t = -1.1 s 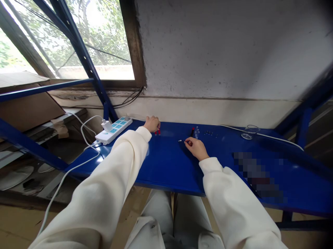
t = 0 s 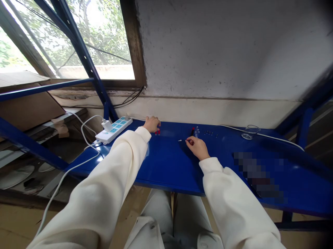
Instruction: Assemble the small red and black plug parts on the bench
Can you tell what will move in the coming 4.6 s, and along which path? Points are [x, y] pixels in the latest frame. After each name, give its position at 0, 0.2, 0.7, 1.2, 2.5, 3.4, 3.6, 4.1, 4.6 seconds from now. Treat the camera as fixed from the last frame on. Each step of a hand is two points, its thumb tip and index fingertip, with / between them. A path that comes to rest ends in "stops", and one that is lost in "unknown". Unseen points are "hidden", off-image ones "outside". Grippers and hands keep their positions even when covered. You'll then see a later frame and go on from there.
black plug: [192, 134] [192, 134] [192, 134] [191, 133] [182, 136] [186, 140] [184, 139] [185, 139] [169, 120]
clear plastic sleeve: [196, 135] [196, 135] [196, 135] [196, 135] [187, 139] [189, 140] [187, 139] hidden hidden
left hand: [159, 129]/[160, 126] [168, 125]/[169, 122] [188, 139]/[193, 130] [190, 136]/[192, 134] [182, 137]/[180, 136] [187, 142]/[190, 135] [185, 140]/[187, 137] [184, 140]/[185, 140] [169, 120]/[169, 119]
right hand: [187, 141]/[187, 142] [192, 139]/[193, 143] [198, 141]/[199, 140] [197, 140]/[199, 139] [188, 141]/[190, 142] [190, 140]/[191, 142] [188, 140]/[189, 141] [188, 142]/[189, 144] [185, 140]/[184, 139]

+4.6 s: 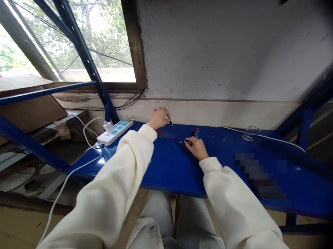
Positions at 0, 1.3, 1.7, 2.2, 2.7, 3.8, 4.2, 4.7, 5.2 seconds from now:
black plug: [170, 122] [163, 131] stops
black plug: [193, 134] [193, 134] [193, 134] [193, 134] [191, 134] [182, 135] [186, 138] stops
clear plastic sleeve: [198, 133] [198, 133] [198, 133] [198, 133] [198, 133] [187, 137] [189, 138] [189, 138] hidden
left hand: [170, 122]/[170, 121] [163, 131]/[163, 130] [165, 130]/[166, 127] [191, 141]/[195, 130] [190, 135]/[191, 135] [180, 135]/[180, 135] [185, 141]/[189, 133] [185, 140]/[189, 134] [184, 139]/[184, 138]
right hand: [186, 142]/[185, 141] [186, 142]/[185, 141] [192, 140]/[192, 143] [199, 140]/[200, 139] [197, 138]/[199, 138] [188, 141]/[189, 142] [189, 139]/[190, 141] [190, 139]/[191, 141] [189, 138]/[188, 138]

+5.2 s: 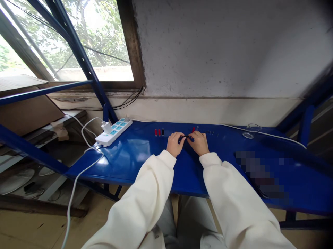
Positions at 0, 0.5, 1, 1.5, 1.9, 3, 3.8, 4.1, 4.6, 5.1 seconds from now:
black plug: [186, 136] [186, 138] [185, 136] [170, 129] [167, 130] stops
red plug: [194, 129] [194, 129] [194, 129] [194, 129] [194, 129] [194, 129] [188, 131] [182, 133] stops
clear plastic sleeve: [197, 128] [197, 128] [197, 128] [197, 128] [197, 128] [197, 128] [197, 128] [197, 128] [197, 128] [190, 131]
left hand: [184, 138]/[184, 137] [184, 139]/[185, 138] [183, 134]/[183, 134] [168, 129]/[169, 129] [166, 129]/[167, 129] [189, 136]/[193, 126] [187, 131]/[188, 131] [180, 134]/[179, 134] stops
right hand: [189, 137]/[188, 137] [187, 139]/[187, 139] [186, 138]/[187, 138] [186, 137]/[186, 136] [186, 137]/[186, 136] [195, 138]/[194, 135] [194, 136]/[194, 133] [192, 136]/[194, 132] [193, 135]/[193, 132] [195, 130]/[195, 130]

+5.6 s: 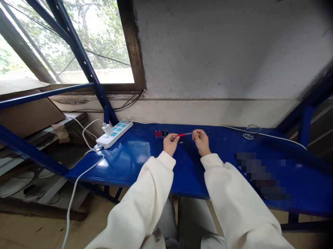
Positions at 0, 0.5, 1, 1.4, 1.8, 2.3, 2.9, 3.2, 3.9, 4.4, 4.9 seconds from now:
red plug: [181, 135] [185, 136] [188, 133] [175, 130] [171, 133] stops
left hand: [179, 137]/[178, 136] [183, 137]/[181, 136] [187, 132]/[187, 131] [176, 129]/[176, 129] [171, 132]/[172, 132] [171, 132]/[172, 131] [171, 128]/[173, 130] [173, 135]/[175, 140] [172, 135]/[173, 140] [164, 133]/[166, 137] [164, 132]/[167, 137]
right hand: [194, 131]/[194, 133] [191, 133]/[191, 135] [191, 132]/[188, 134] [194, 132]/[190, 133] [193, 133]/[189, 134] [193, 133]/[189, 134] [193, 133]/[190, 136] [193, 134]/[191, 139] [192, 135]/[191, 139] [174, 139]/[175, 137] [172, 136]/[173, 136]

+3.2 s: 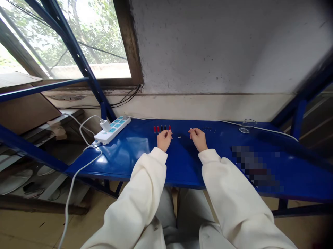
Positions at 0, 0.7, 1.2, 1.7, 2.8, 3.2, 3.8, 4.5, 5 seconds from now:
red plug: [170, 127] [170, 127] [170, 127] [171, 128] [180, 133] [176, 129] [178, 134] [178, 138] [193, 127]
clear plastic sleeve: hidden hidden hidden hidden hidden [187, 128] [179, 131] hidden hidden
left hand: [172, 130]/[173, 135] [170, 130]/[172, 135] [162, 128]/[164, 132] [162, 127]/[165, 132] [178, 133]/[178, 132] [174, 130]/[173, 130] [175, 131]/[175, 131] [178, 134]/[179, 134] [176, 135]/[177, 135]
right hand: [191, 129]/[189, 133] [190, 130]/[189, 134] [173, 134]/[173, 132] [170, 131]/[171, 131] [185, 130]/[186, 138] [195, 126]/[193, 134] [183, 132]/[182, 134] [176, 141]/[177, 142] [191, 129]/[192, 130]

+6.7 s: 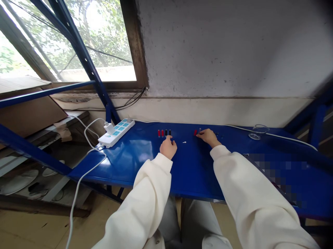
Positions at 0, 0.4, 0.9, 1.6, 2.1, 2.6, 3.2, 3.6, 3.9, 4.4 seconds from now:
black plug: [170, 132] [170, 132] [170, 131] [186, 138] stops
left hand: [174, 142]/[174, 138] [176, 140]/[170, 129] [172, 135]/[172, 131] [184, 137]/[183, 136] [183, 137]/[183, 136] [185, 137]/[183, 137] [183, 136]/[182, 136] [182, 134]/[181, 135] stops
right hand: [197, 136]/[198, 135] [198, 136]/[198, 137] [191, 140]/[189, 143] [193, 136]/[193, 144] [191, 137]/[192, 143] [191, 137]/[191, 141] [191, 138]/[190, 139] stops

